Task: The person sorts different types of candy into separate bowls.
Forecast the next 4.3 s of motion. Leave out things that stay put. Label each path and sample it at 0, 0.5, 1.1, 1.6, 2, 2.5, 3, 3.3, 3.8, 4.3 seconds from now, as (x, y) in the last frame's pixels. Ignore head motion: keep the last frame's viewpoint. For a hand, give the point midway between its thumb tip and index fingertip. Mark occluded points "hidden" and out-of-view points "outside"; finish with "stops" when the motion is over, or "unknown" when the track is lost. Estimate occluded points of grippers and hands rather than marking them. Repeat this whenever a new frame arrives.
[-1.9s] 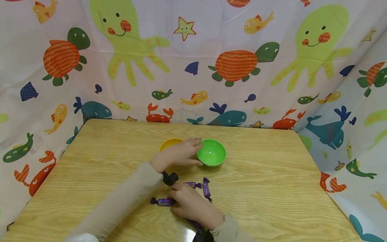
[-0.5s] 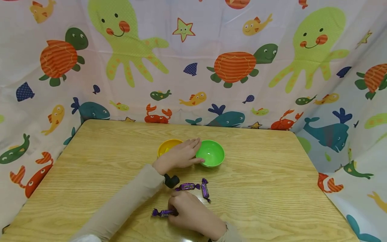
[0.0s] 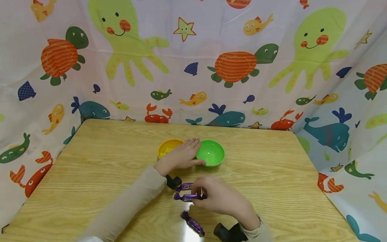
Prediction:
green plastic bowl: (210, 153) (212, 149) (227, 154) (227, 154) (223, 153) (216, 152) (215, 152) stops
purple wrapped candy: (189, 198) (211, 150) (221, 149) (224, 151) (222, 151) (215, 153) (213, 157) stops
purple wrapped candy: (187, 186) (187, 186) (187, 186) (187, 186) (187, 186) (187, 186) (187, 186) (187, 186) (191, 189) (194, 192)
left hand: (205, 151) (203, 150) (220, 151) (228, 153) (225, 152) (217, 152) (215, 151) stops
right hand: (194, 198) (216, 154) (222, 150) (224, 153) (223, 151) (217, 153) (211, 156) (205, 171) (194, 187) (201, 189)

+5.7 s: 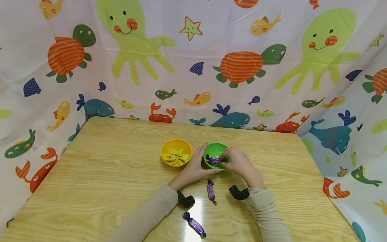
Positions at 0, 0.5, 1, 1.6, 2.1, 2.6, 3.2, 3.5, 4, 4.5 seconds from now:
purple wrapped candy: (211, 192) (211, 192) (211, 192) (211, 190) (209, 192) (214, 181) (217, 156) stops
right hand: (221, 162) (220, 161) (219, 164) (212, 193) (215, 194) (219, 183) (221, 158) (220, 159) (218, 161) (203, 202)

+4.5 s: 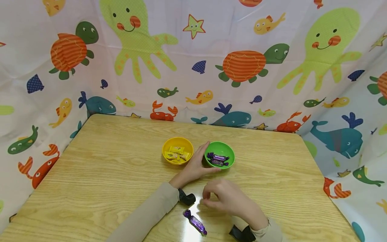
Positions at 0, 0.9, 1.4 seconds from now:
purple wrapped candy: (196, 222) (194, 225) (203, 190)
right hand: (205, 200) (201, 223) (207, 190)

